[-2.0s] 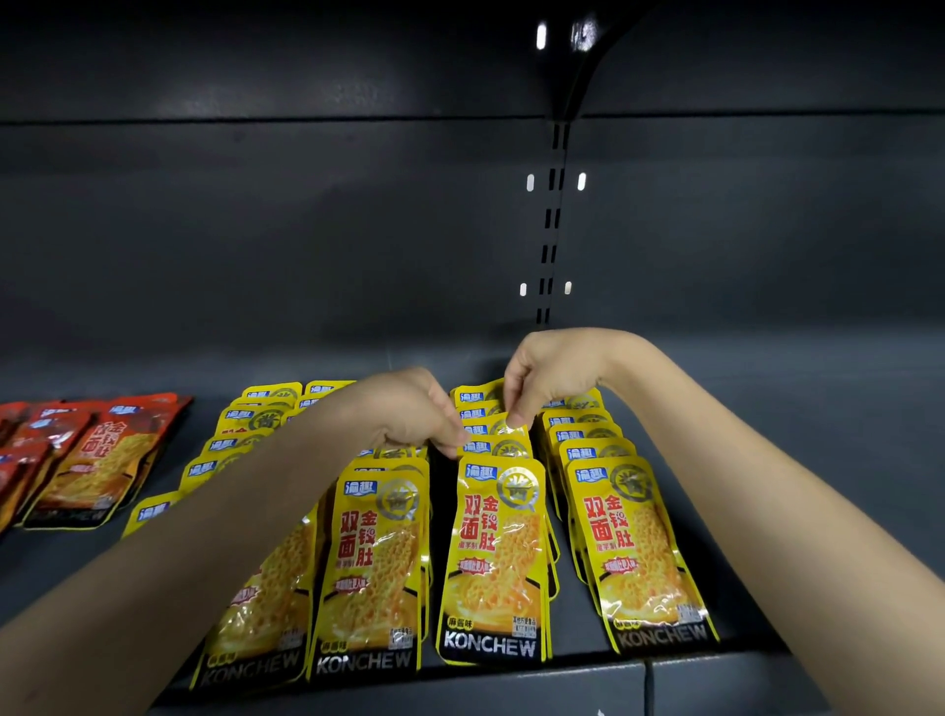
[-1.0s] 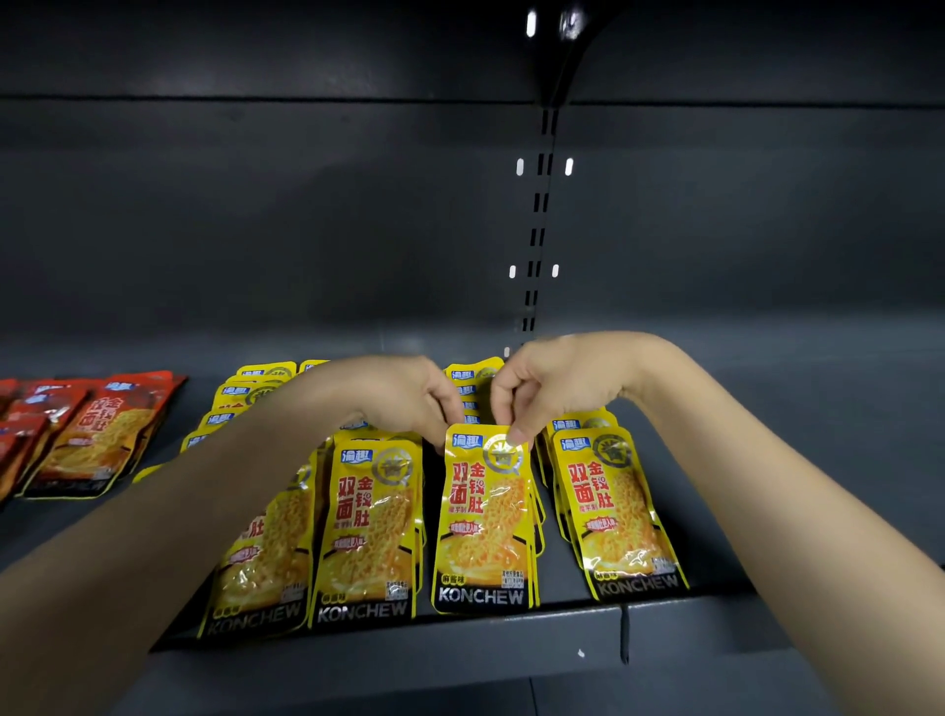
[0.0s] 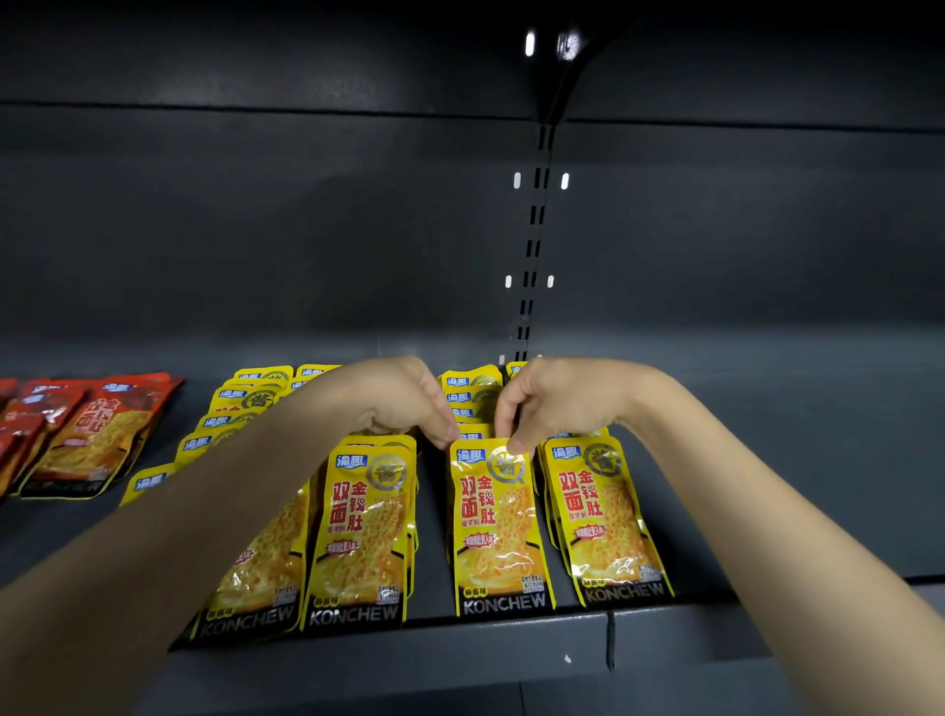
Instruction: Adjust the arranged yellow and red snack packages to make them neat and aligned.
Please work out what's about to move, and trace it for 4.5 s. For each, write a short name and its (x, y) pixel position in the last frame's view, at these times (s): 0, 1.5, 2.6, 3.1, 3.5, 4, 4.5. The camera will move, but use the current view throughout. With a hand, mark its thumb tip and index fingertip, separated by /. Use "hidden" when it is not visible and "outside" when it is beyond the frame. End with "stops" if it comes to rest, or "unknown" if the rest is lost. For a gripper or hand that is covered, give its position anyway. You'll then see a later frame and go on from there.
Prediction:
left hand: (460, 439)/(455, 437) (400, 354)/(394, 366) (377, 384)/(383, 379) (373, 389)/(386, 382) (371, 390)/(387, 376) (370, 392)/(392, 370) (369, 401)/(390, 376)
right hand: (501, 449)/(494, 444) (439, 344)/(443, 357) (415, 361)/(398, 369) (413, 362)/(417, 368) (400, 368)/(411, 371) (404, 365)/(404, 370) (414, 362)/(406, 375)

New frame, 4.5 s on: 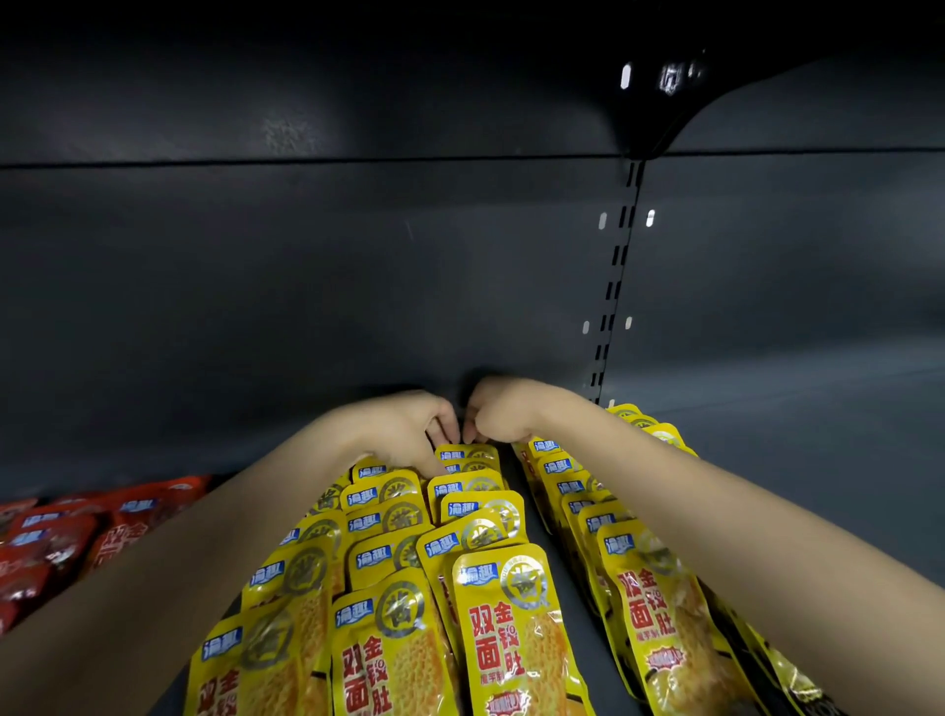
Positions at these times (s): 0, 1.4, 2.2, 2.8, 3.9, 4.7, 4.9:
yellow KONCHEW snack packet: hidden hidden hidden (500, 604) (500, 604) (508, 557) (508, 553)
left hand: (444, 478)/(459, 444) (461, 453)/(457, 446) (458, 449)/(446, 441) (451, 446)/(442, 439) (459, 527)/(438, 538) (484, 482)/(481, 488) (483, 477)/(483, 481)
right hand: (485, 425)/(471, 439) (499, 404)/(489, 391) (482, 431)/(482, 433) (485, 460)/(473, 449) (498, 506)/(495, 489) (502, 467)/(490, 462) (503, 462)/(488, 456)

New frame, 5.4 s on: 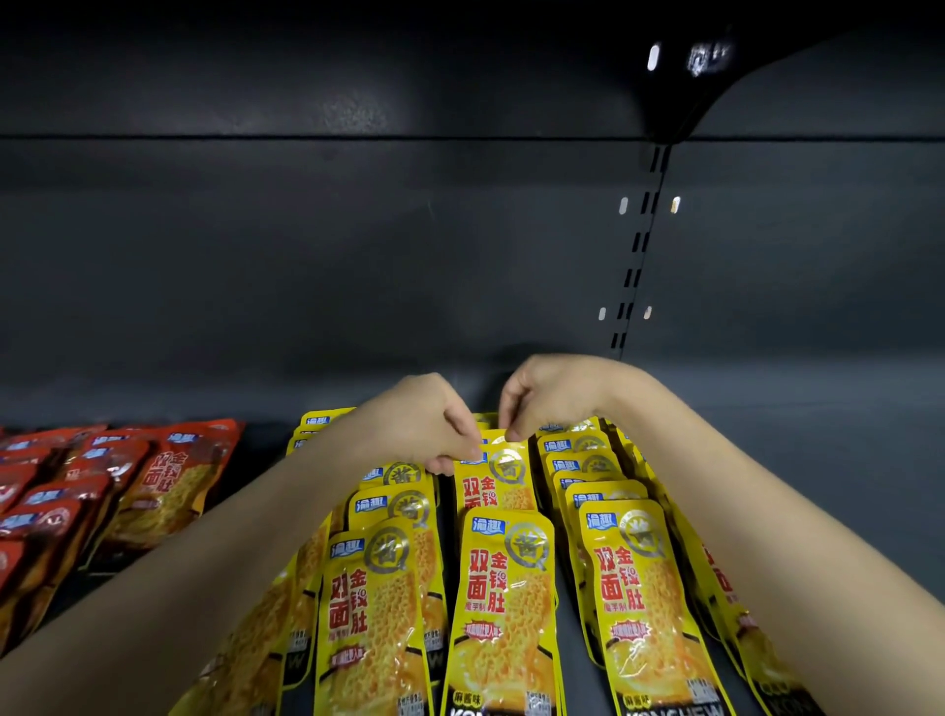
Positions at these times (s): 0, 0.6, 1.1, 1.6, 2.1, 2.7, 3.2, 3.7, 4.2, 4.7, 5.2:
yellow KONCHEW snack packet: (503, 620) (503, 620) (503, 620) (503, 620) (503, 620) (503, 620) (500, 622) (526, 619) (516, 623) stops
yellow KONCHEW snack packet: (499, 527) (497, 534) (497, 534) (497, 534) (496, 539) (498, 543) (493, 550) (504, 559) stops
left hand: (481, 450)/(480, 449) (473, 419)/(474, 424) (456, 420)/(464, 429) (461, 403)/(465, 396) (477, 446)/(470, 446) (477, 467)/(475, 476) (473, 515)/(478, 507) (481, 510)/(488, 512) (479, 506)/(490, 508) (431, 510)/(418, 521) (399, 440)/(421, 444)
right hand: (502, 439)/(495, 432) (500, 438)/(493, 435) (497, 440)/(488, 437) (496, 429)/(500, 427) (494, 462)/(502, 454) (510, 490)/(500, 487) (514, 518)/(505, 510) (508, 481)/(503, 477) (510, 482)/(504, 480) (509, 419)/(500, 425) (496, 392)/(487, 401)

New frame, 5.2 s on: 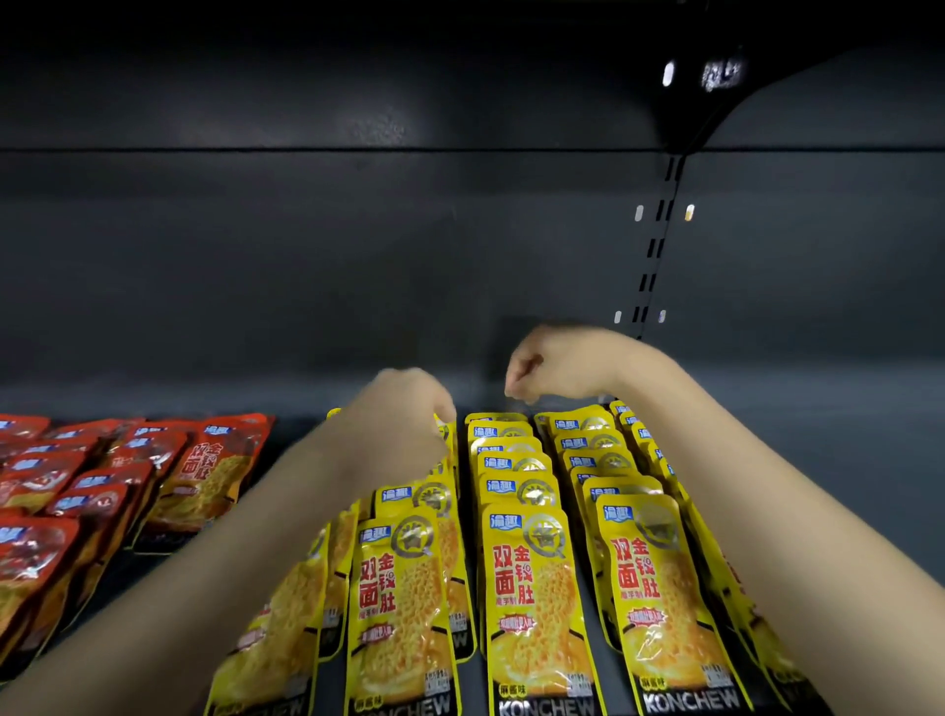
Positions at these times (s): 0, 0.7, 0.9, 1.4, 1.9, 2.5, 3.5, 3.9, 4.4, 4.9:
left hand: (424, 434)/(444, 438) (389, 392)/(396, 395) (403, 413)/(403, 410) (409, 417)/(413, 405) (403, 401)/(391, 405) (404, 446)/(392, 439) (417, 441)/(412, 432) (427, 432)/(422, 428) (406, 474)/(402, 472) (410, 503)/(395, 499)
right hand: (516, 390)/(506, 399) (429, 408)/(426, 409) (422, 426)/(424, 418) (429, 419)/(435, 411) (425, 415)/(436, 407) (435, 413)/(442, 410) (439, 412)/(442, 413) (439, 414)/(439, 417) (434, 444)/(437, 441) (427, 467)/(439, 457)

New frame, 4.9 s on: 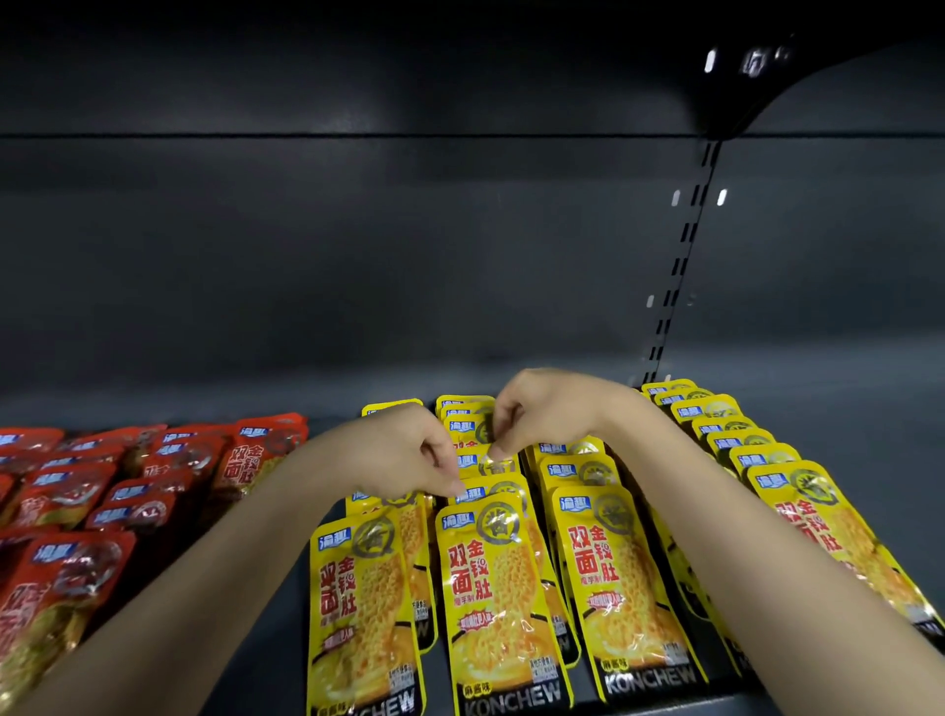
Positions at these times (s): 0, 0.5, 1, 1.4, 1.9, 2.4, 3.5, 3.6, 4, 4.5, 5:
yellow KONCHEW snack packet: (496, 602) (496, 602) (496, 602) (496, 602) (496, 602) (496, 602) (496, 602) (496, 602) (489, 606) (506, 568) (504, 576)
yellow KONCHEW snack packet: (502, 557) (499, 531) (495, 527) (495, 530) (496, 534) (496, 534) (496, 534) (496, 534) (496, 534) hidden hidden
left hand: (472, 492)/(459, 489) (470, 447)/(462, 455) (455, 443)/(459, 454) (453, 443)/(462, 455) (442, 389)/(452, 395) (463, 416)/(465, 418) (439, 402)/(437, 401) (428, 416)/(428, 415) (430, 439)/(431, 441) (431, 444)/(432, 448) (417, 446)/(414, 453)
right hand: (482, 456)/(497, 445) (485, 436)/(497, 428) (496, 437)/(484, 430) (497, 423)/(476, 424) (508, 383)/(492, 391) (480, 404)/(478, 404) (475, 422)/(475, 426) (462, 465)/(467, 464) (462, 519)/(474, 504) (495, 484)/(518, 471) (491, 452)/(508, 445)

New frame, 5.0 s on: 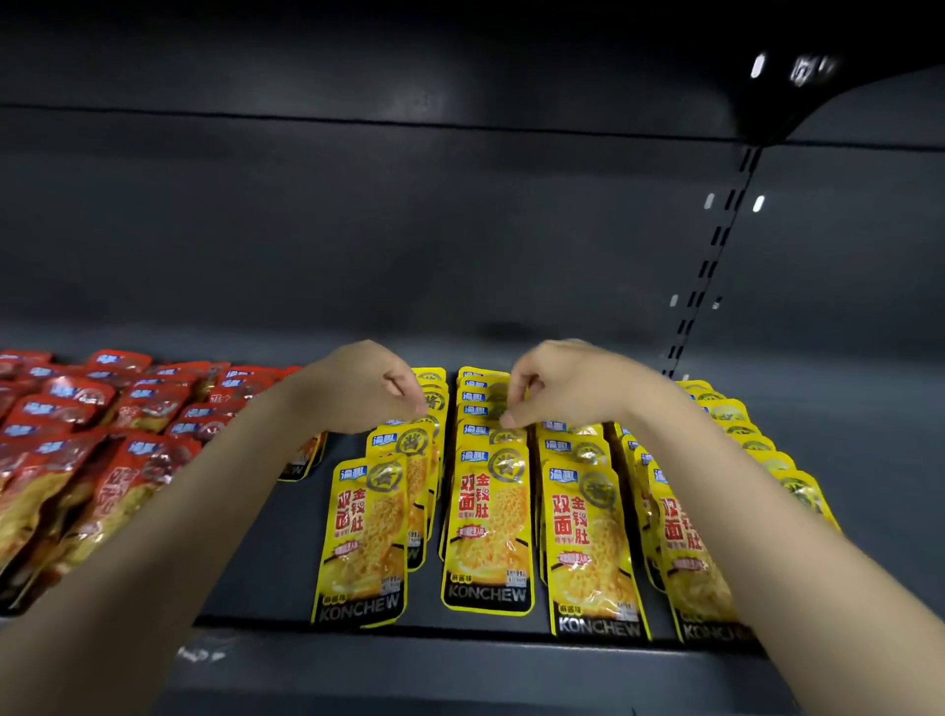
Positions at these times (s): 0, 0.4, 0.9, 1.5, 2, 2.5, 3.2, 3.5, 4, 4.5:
left hand: (430, 405)/(428, 411) (345, 373)/(352, 377) (372, 358)/(380, 365) (403, 375)/(396, 377) (399, 386)/(395, 383) (389, 408)/(375, 414) (395, 409)/(391, 418) (393, 404)/(390, 411) (391, 407)/(384, 417) (374, 428)/(381, 436)
right hand: (494, 419)/(510, 416) (452, 358)/(454, 363) (433, 364)/(442, 362) (432, 383)/(429, 374) (431, 383)/(431, 375) (429, 389)/(442, 385) (430, 393)/(429, 385) (435, 393)/(430, 386) (452, 360)/(454, 366) (436, 379)/(432, 372)

